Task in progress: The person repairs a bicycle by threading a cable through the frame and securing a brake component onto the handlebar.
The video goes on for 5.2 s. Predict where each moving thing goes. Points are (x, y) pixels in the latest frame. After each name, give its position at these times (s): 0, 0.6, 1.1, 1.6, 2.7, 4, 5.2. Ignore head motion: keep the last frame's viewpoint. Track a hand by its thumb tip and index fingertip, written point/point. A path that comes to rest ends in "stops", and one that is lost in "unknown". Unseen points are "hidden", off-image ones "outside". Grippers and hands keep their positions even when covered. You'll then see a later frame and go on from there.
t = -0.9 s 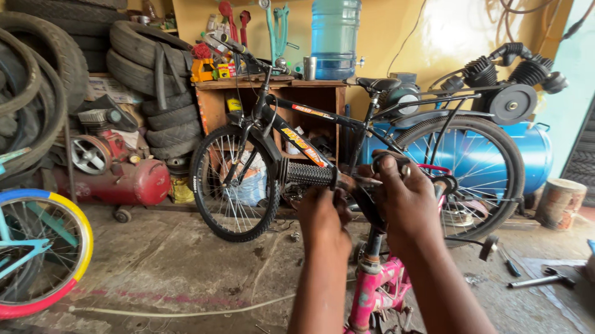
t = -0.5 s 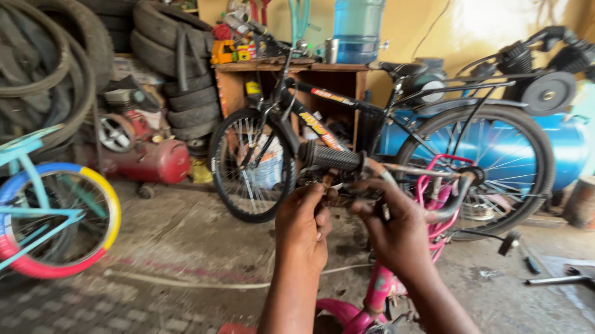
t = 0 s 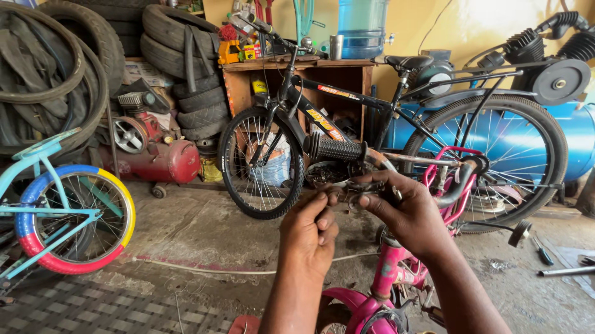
pink children's bicycle: (395, 263) (395, 263) (395, 263) (395, 263) (382, 263) (343, 238) (353, 298)
small metal brake clamp: (346, 195) (337, 195) (338, 194) (325, 205) (319, 203) (282, 217) outside
small steel spanner: (395, 193) (388, 205) (388, 205) (378, 200) (388, 169) hidden hidden
left hand: (322, 196)/(326, 190) (317, 191)/(322, 187) (320, 187)/(325, 183) (300, 190)/(326, 200) (324, 206)/(321, 220) (273, 209)/(278, 219) outside
right hand: (360, 201)/(358, 183) (359, 213)/(351, 198) (353, 209)/(352, 190) (345, 198)/(344, 185) (367, 165)/(371, 132) (306, 150)/(304, 132) (257, 327)/(254, 313)

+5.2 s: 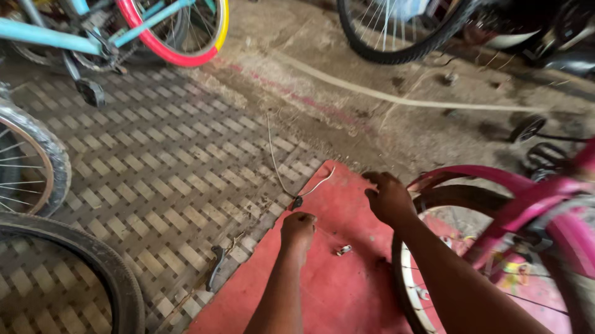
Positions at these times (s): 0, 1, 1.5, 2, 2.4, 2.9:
small metal brake clamp: (344, 250) (379, 238) (346, 216) (318, 210) stops
black brake lever bracket: (297, 201) (297, 201) (297, 201) (305, 198) (329, 169) (346, 98)
left hand: (312, 217)/(312, 223) (369, 233)/(362, 222) (341, 214)/(337, 215) (305, 201)/(300, 201) (318, 171)/(315, 174) (335, 97)/(322, 93)
right hand: (367, 197)/(365, 182) (377, 125)/(377, 124) (375, 155)/(375, 151) (374, 171)/(371, 168) (361, 160)/(360, 158) (378, 98)/(373, 98)

